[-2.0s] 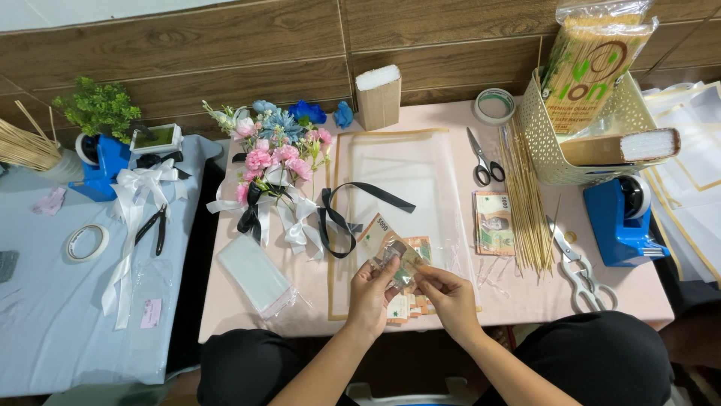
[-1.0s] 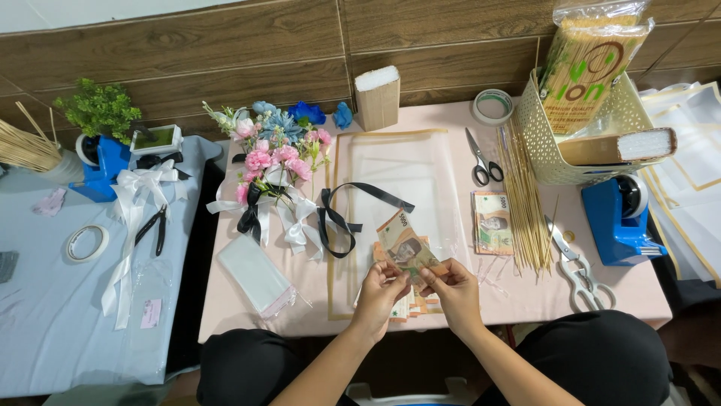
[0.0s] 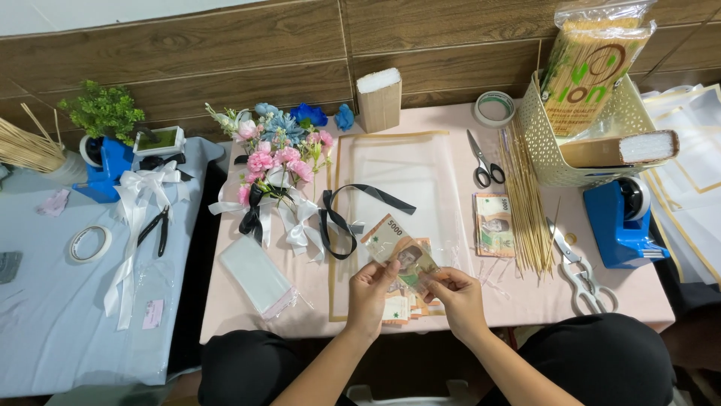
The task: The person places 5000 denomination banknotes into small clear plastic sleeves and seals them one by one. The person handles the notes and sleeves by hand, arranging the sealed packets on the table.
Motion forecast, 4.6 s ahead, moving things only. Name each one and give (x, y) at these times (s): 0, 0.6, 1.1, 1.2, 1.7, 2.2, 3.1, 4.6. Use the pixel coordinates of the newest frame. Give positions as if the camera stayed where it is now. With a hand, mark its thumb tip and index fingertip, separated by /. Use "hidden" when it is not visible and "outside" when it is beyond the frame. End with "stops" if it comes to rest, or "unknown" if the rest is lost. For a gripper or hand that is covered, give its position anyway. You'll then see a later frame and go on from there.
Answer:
5000 banknote in clear sleeve: (400, 254) (401, 255) (403, 257) (403, 258) (407, 258) (406, 257) (408, 263) (406, 283)
left hand: (398, 262)/(402, 264) (405, 265)/(405, 261) (408, 267)/(405, 262) (390, 258)/(393, 263) (388, 258)/(391, 265) (390, 260)/(392, 271) (393, 262)/(387, 275) (398, 265)/(398, 263)
right hand: (425, 281)/(423, 281) (423, 277)/(428, 285) (423, 275)/(426, 296) (424, 275)/(429, 291) (424, 274)/(432, 288) (426, 274)/(431, 282) (427, 272)/(427, 276) (417, 284)/(419, 270)

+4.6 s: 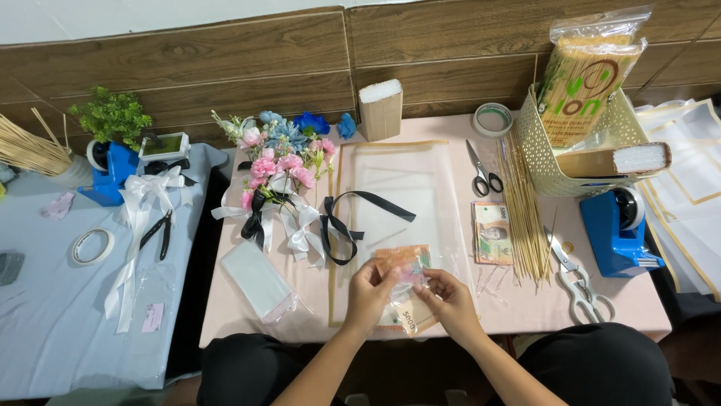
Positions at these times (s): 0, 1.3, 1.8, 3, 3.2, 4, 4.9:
5000 banknote in clear sleeve: (406, 288) (410, 297) (409, 306) (391, 294) (389, 291) (401, 290) (414, 287)
left hand: (398, 270)/(398, 268) (412, 291)/(416, 277) (403, 284)/(413, 272) (379, 263)/(384, 254) (374, 260)/(378, 251) (410, 278)/(405, 267) (406, 280)/(411, 273)
right hand: (417, 289)/(418, 276) (420, 273)/(423, 281) (465, 254)/(461, 254) (497, 245)/(493, 251) (494, 266)/(494, 260) (396, 313)/(417, 273) (425, 287)/(423, 274)

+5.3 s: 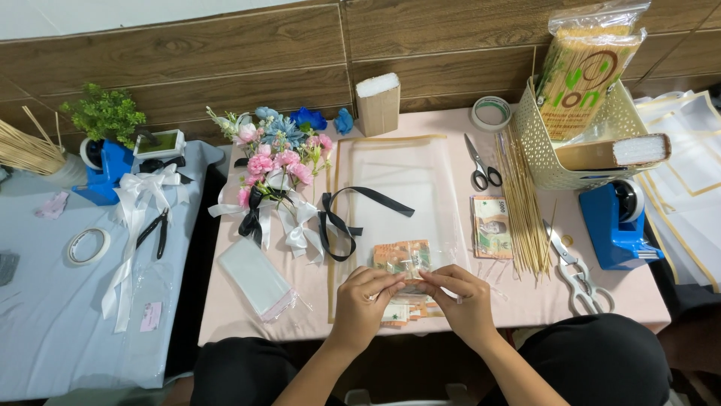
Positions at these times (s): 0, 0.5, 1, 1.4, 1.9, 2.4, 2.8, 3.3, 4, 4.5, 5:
5000 banknote in clear sleeve: (410, 282) (407, 295) (406, 292) (397, 301) (373, 299) stops
5000 banknote: (491, 227) (491, 227) (491, 227) (491, 227) (491, 227) (491, 227) (491, 227) (491, 227) (502, 219) (469, 239) (412, 261)
clear plastic sleeve: hidden hidden hidden hidden hidden (417, 232) (398, 260) (403, 277) (387, 272) (378, 264) (372, 259)
left hand: (402, 288)/(404, 273) (398, 290)/(399, 277) (384, 287)/(394, 282) (379, 271)/(386, 270) (403, 233)/(395, 217) (405, 217)/(404, 212) (389, 248)/(396, 236) (403, 264)/(401, 254) (381, 250)/(380, 246) (381, 248)/(373, 237) (372, 248)/(372, 242)
right hand: (421, 287)/(419, 272) (421, 288)/(418, 274) (420, 283)/(419, 285) (421, 285)/(433, 274) (496, 223)/(505, 199) (466, 219)/(474, 195) (418, 273)/(418, 269) (439, 249)/(436, 244) (514, 225)/(521, 231) (469, 241)/(473, 237) (435, 268)/(431, 260)

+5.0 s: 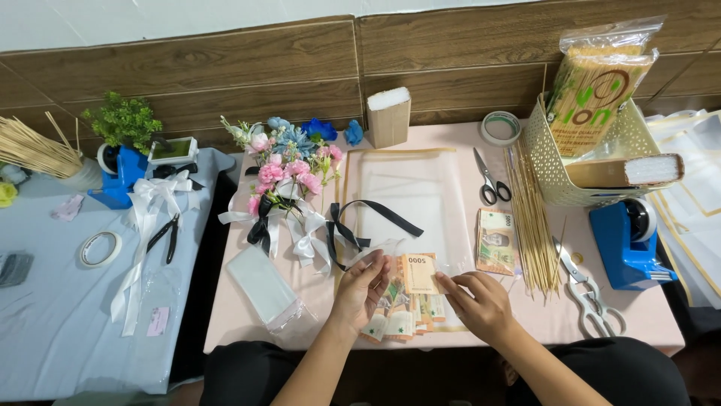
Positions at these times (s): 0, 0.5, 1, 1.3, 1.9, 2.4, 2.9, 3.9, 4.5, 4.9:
5000 banknote: (421, 274) (438, 288) (430, 291) (431, 292) (426, 297) (430, 301) (433, 305) (407, 273) (392, 262) (396, 261)
clear plastic sleeve: (381, 271) (382, 270) (384, 270) (386, 272) (394, 273) (398, 276) (401, 277) (396, 271) (386, 260) (396, 261)
left hand: (381, 259)/(381, 253) (387, 263)/(384, 251) (392, 266)/(388, 254) (392, 267)/(387, 252) (398, 270)/(396, 258) (404, 275)/(401, 260) (405, 274)/(403, 262) (398, 266)/(395, 257) (400, 267)/(386, 252) (424, 291)/(405, 274)
right hand: (444, 282)/(440, 273) (440, 278)/(435, 287) (433, 283)/(425, 280) (435, 284)/(428, 281) (426, 294)/(418, 291) (426, 295)/(418, 293) (430, 299)/(430, 306) (428, 283)/(426, 276) (424, 284)/(418, 278) (426, 286)/(420, 277)

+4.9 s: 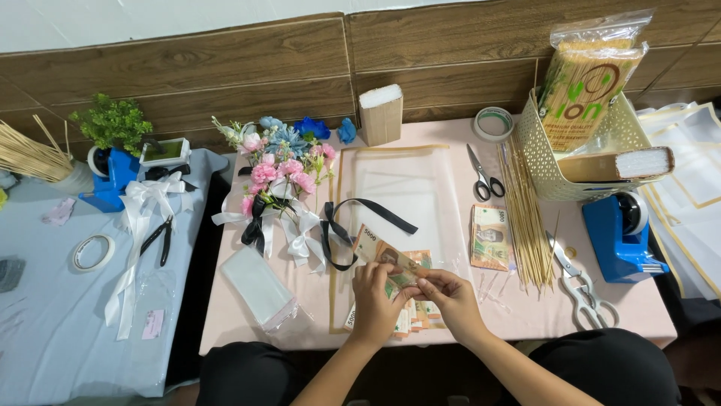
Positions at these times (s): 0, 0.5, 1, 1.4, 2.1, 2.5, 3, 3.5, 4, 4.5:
5000 banknote: (390, 259) (387, 255) (392, 265) (391, 274) (411, 275) (395, 292) (407, 308) (407, 302) (395, 312) (396, 291)
clear plastic sleeve: (390, 259) (387, 255) (392, 265) (391, 274) (411, 275) (395, 289) (407, 308) (407, 302) (395, 308) (396, 291)
left hand: (418, 289)/(399, 272) (416, 287)/(412, 281) (426, 299)/(425, 300) (438, 312)/(435, 306) (409, 288)/(410, 278) (385, 268)/(383, 261) (413, 292)/(417, 283) (415, 295)/(419, 279) (396, 279)/(396, 267) (394, 275)/(394, 267)
right hand: (420, 284)/(415, 275) (421, 284)/(416, 280) (423, 284)/(428, 292) (422, 289)/(424, 278) (421, 287)/(423, 263) (412, 296)/(427, 260) (419, 283)/(419, 282) (423, 277)/(426, 281) (476, 250)/(474, 254) (467, 279)/(473, 256)

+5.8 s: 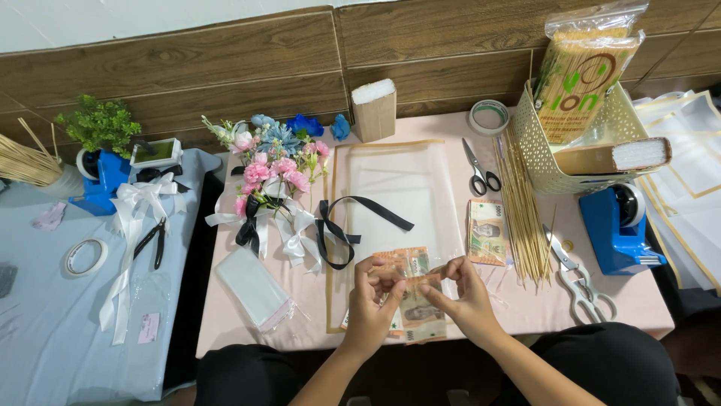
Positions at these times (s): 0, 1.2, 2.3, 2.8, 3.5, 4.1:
5000 banknote: (422, 307) (413, 288) (411, 305) (368, 298) (373, 294) (373, 294)
clear plastic sleeve: (422, 302) (413, 288) (411, 305) (368, 298) (373, 294) (373, 294)
left hand: (403, 285)/(388, 262) (403, 293)/(403, 279) (391, 284)/(395, 288) (415, 275)/(409, 259) (508, 307)/(509, 306) (457, 278)/(457, 275)
right hand: (425, 288)/(449, 281) (427, 291)/(425, 278) (424, 280)/(426, 279) (501, 252)/(494, 269) (530, 275)/(488, 281) (518, 277)/(526, 275)

